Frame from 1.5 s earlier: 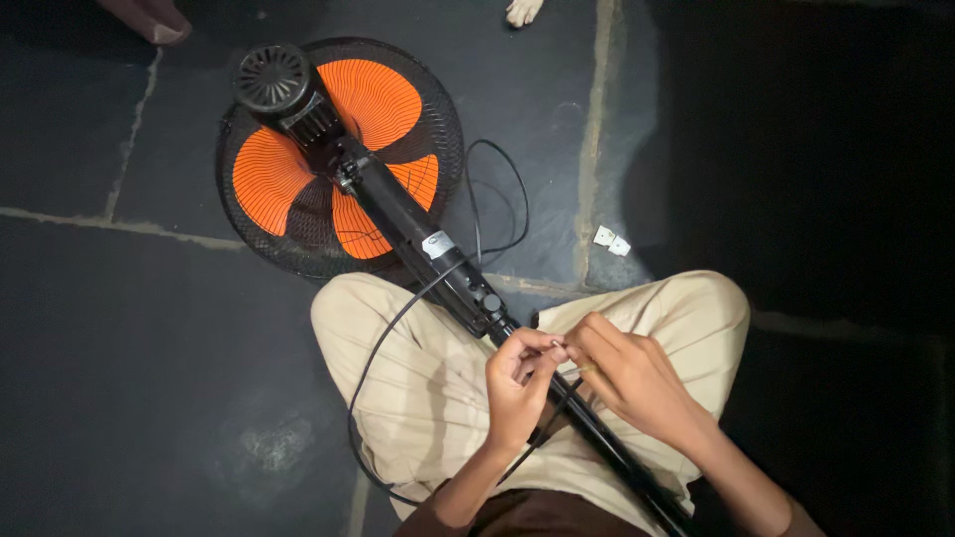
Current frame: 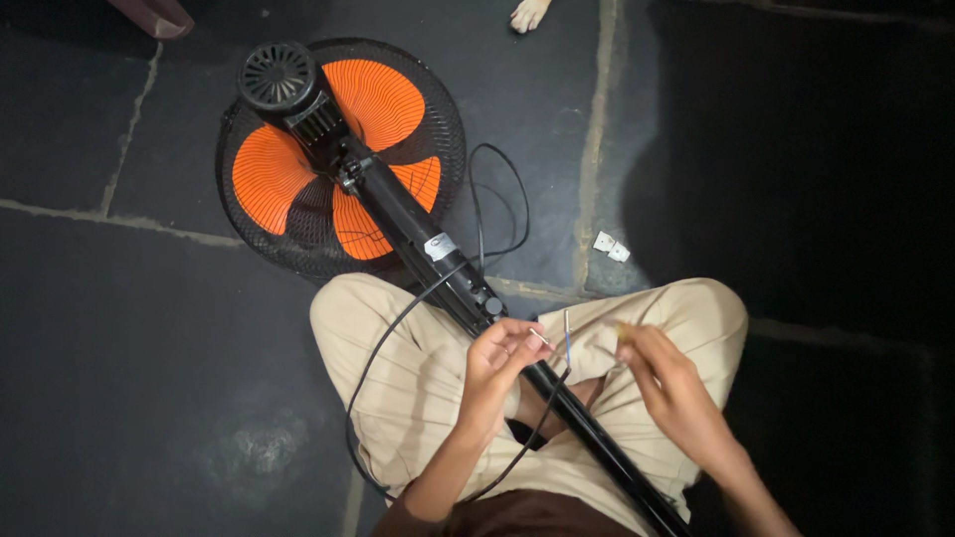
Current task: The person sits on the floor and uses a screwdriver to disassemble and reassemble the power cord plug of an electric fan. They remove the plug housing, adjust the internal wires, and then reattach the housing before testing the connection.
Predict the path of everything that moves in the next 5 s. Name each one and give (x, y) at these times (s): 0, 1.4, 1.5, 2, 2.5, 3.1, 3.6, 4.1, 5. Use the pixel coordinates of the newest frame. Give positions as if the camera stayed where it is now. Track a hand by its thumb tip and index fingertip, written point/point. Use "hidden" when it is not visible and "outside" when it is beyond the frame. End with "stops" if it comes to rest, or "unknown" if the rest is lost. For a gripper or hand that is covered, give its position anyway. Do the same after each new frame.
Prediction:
yellow-handled screwdriver: (624, 334) (627, 400) (631, 402) (627, 398) (630, 403) (643, 419) (590, 369) (634, 312) (696, 303)
black power cord: (349, 410) (347, 404) (348, 403) (348, 402) (348, 400) (350, 401) (348, 405) (352, 399) (389, 364)
left hand: (535, 340)/(540, 333) (541, 374)/(549, 376) (546, 377)/(552, 378) (544, 378)/(553, 378) (549, 378)/(553, 378) (554, 387)/(556, 397) (539, 357)/(541, 349) (573, 280)/(575, 267) (604, 236)/(613, 228)
right hand: (616, 352)/(603, 324) (651, 410)/(596, 377) (645, 412)/(596, 380) (648, 413)/(595, 392) (649, 416)/(595, 390) (643, 429)/(607, 398) (572, 382)/(565, 363) (613, 318)/(605, 331) (675, 307)/(668, 311)

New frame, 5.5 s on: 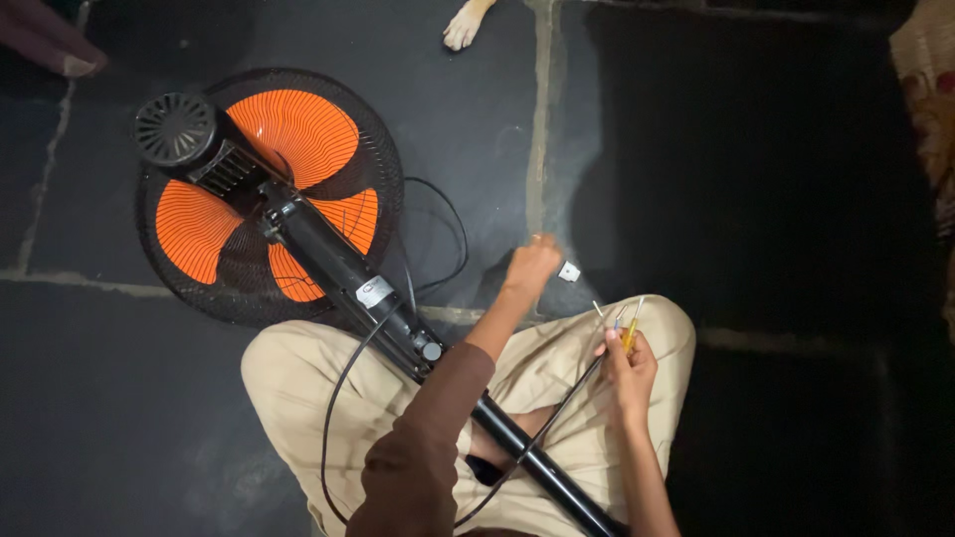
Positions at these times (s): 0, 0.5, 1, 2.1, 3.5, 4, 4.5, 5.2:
yellow-handled screwdriver: (633, 328) (633, 346) (576, 416) (559, 429) (547, 384) (537, 360) (537, 347) (504, 313)
white plug housing half: hidden (550, 280) (539, 389) (541, 391) (528, 407) (525, 394) (528, 386) (493, 354)
black power cord: (327, 425) (324, 436) (298, 464) (300, 462) (295, 470) (296, 468) (303, 463) (307, 463)
left hand: (541, 262)/(549, 253) (550, 281)/(548, 267) (538, 394)/(543, 357) (541, 408)/(542, 383) (536, 409)/(535, 389) (529, 393)/(535, 375) (533, 386)/(539, 370) (498, 357)/(505, 338)
right hand: (612, 331)/(608, 339) (612, 341)/(606, 350) (569, 391)/(572, 400) (561, 402)/(568, 409) (553, 382)/(550, 376) (542, 370)/(540, 369) (545, 361)/(542, 359) (522, 325)/(518, 312)

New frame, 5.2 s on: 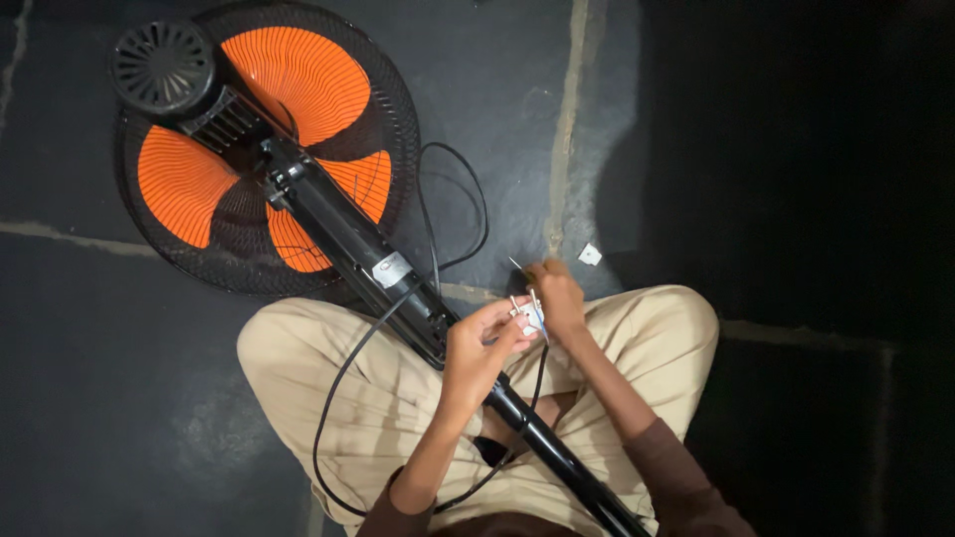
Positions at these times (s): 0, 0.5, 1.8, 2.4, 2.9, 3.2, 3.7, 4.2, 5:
white plug housing half: (530, 318) (527, 318) (524, 314) (527, 315) (526, 320) (530, 326) (535, 328) (530, 332) (558, 369)
white plug housing half: (591, 255) hidden (532, 321) (536, 323) (534, 328) (537, 335) (542, 338) (533, 340) (558, 378)
black power cord: (321, 418) (314, 415) (308, 426) (306, 428) (307, 428) (306, 430) (305, 429) (307, 427) (299, 432)
left hand: (524, 320)/(529, 300) (517, 320)/(523, 300) (516, 330)/(525, 304) (530, 340)/(528, 307) (529, 343)/(526, 308) (530, 345)/(525, 311) (534, 348)/(525, 311) (521, 348)/(525, 320) (557, 384)/(556, 350)
right hand: (534, 285)/(531, 271) (591, 261)/(588, 247) (530, 339)/(537, 308) (534, 342)/(542, 319) (535, 347)/(542, 327) (539, 350)/(581, 324) (537, 351)/(572, 346) (545, 357)/(544, 334) (581, 391)/(594, 361)

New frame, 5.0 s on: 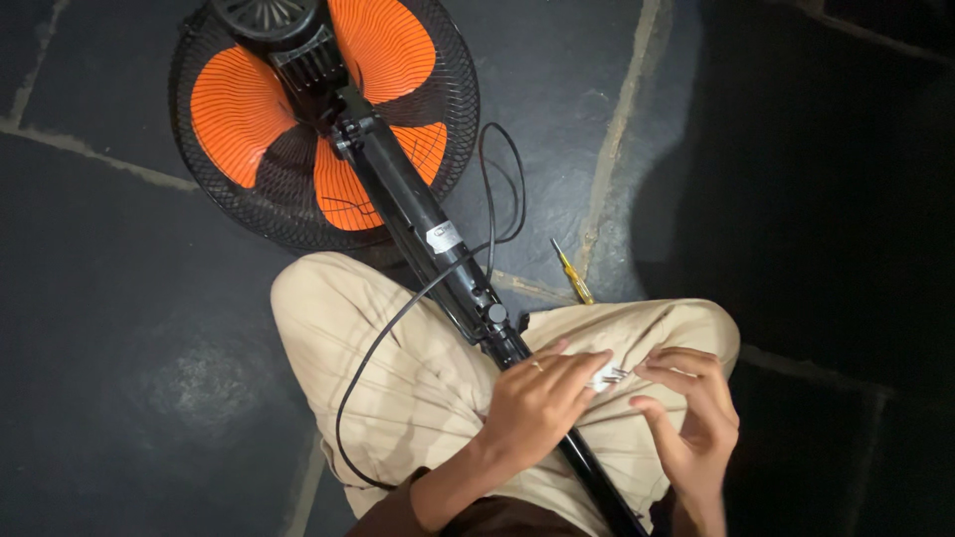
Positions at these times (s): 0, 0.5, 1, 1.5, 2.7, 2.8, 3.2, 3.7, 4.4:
white plug housing half: (603, 373) (611, 378) (605, 376) (583, 366) (598, 402) (597, 399) (600, 398) (595, 414) hidden
white plug housing half: (601, 382) (609, 387) (607, 386) (587, 375) (610, 406) (608, 402) (607, 408) (599, 420) (605, 420)
black power cord: (342, 403) (344, 397) (344, 396) (347, 395) (356, 395) stops
left hand: (599, 387)/(604, 354) (612, 393)/(614, 355) (608, 391)/(605, 361) (594, 377)/(593, 358) (600, 416)/(620, 366) (593, 412)/(618, 362) (612, 434)/(623, 366) (600, 403)/(628, 388) (609, 402)/(635, 382)
right hand: (625, 398)/(642, 370) (618, 399)/(628, 386) (644, 382)/(650, 364) (581, 391)/(612, 373) (599, 420)/(615, 398) (598, 422)/(615, 398) (599, 412)/(617, 401) (613, 415)/(618, 402) (623, 419)/(637, 414)

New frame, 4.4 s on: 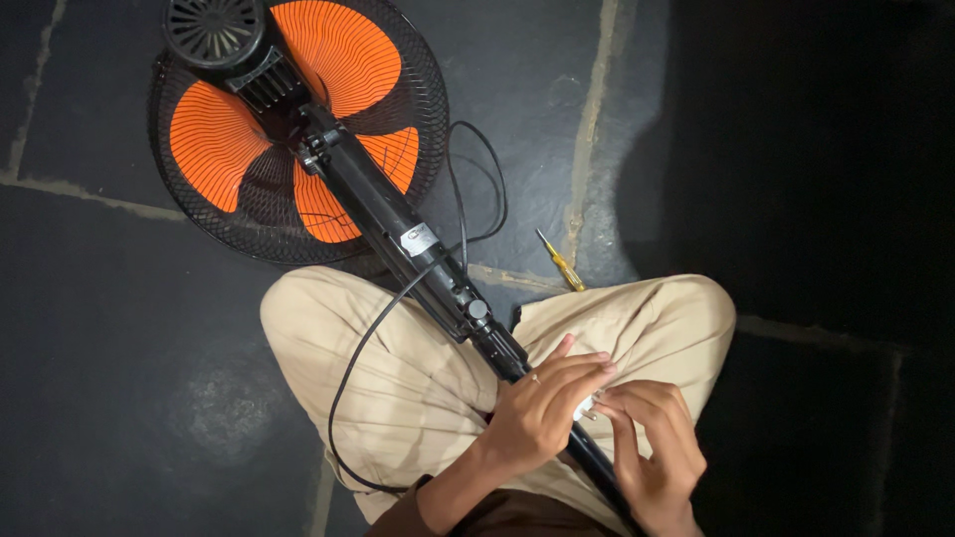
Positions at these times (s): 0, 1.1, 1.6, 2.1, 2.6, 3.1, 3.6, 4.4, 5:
white plug housing half: hidden (574, 398) (547, 350) (557, 364) (555, 380) (556, 395) (549, 384) (551, 394) (541, 384)
white plug housing half: (583, 406) (575, 407) (553, 359) (565, 373) (566, 386) (560, 405) (541, 389) (548, 402) (532, 388)
black power cord: (333, 400) (336, 394) (333, 395) (335, 394) (331, 395) (334, 395) (338, 392) (345, 383) (353, 370)
left hand: (586, 387)/(608, 364) (577, 404)/(592, 378) (561, 360)/(571, 343) (557, 385)/(579, 344) (573, 396)/(578, 360) (588, 400)/(600, 368) (525, 375)/(568, 366) (545, 417)/(548, 385) (524, 378)/(544, 377)
right hand: (604, 404)/(614, 396) (604, 396)/(601, 390) (557, 396)/(582, 363) (564, 388)/(585, 361) (568, 398)/(583, 369) (562, 408)/(581, 399) (580, 408)/(598, 387) (561, 417)/(573, 397) (562, 414)/(571, 397)

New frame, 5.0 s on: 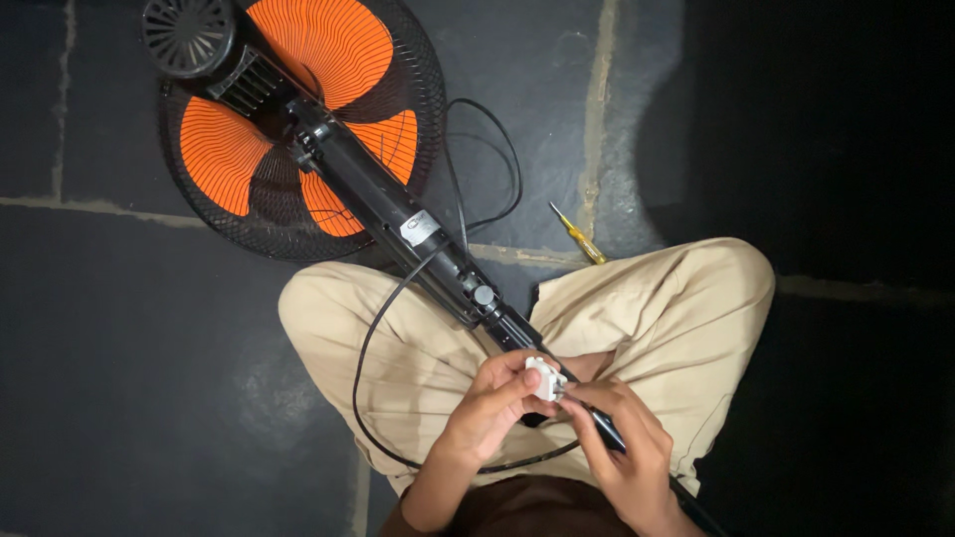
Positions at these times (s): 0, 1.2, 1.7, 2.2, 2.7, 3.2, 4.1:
white plug housing half: (549, 376) (551, 389) (546, 385) (541, 380) (548, 389) (542, 394) (573, 405)
white plug housing half: (540, 380) (542, 393) (544, 385) (539, 391) (548, 399) (542, 403) (573, 414)
black power cord: (357, 376) (380, 365) (381, 365) (381, 363) (381, 365) stops
left hand: (532, 370)/(555, 368) (536, 386)/(555, 385) (540, 380)/(552, 375) (540, 391)/(544, 375) (555, 405)/(551, 386) (548, 407)/(540, 389) (574, 415)/(572, 395)
right hand: (571, 407)/(578, 389) (572, 420)/(579, 404) (570, 392)/(578, 381) (581, 401)/(582, 384) (576, 400)/(581, 394) (574, 408)/(573, 403) (579, 425)/(578, 399)

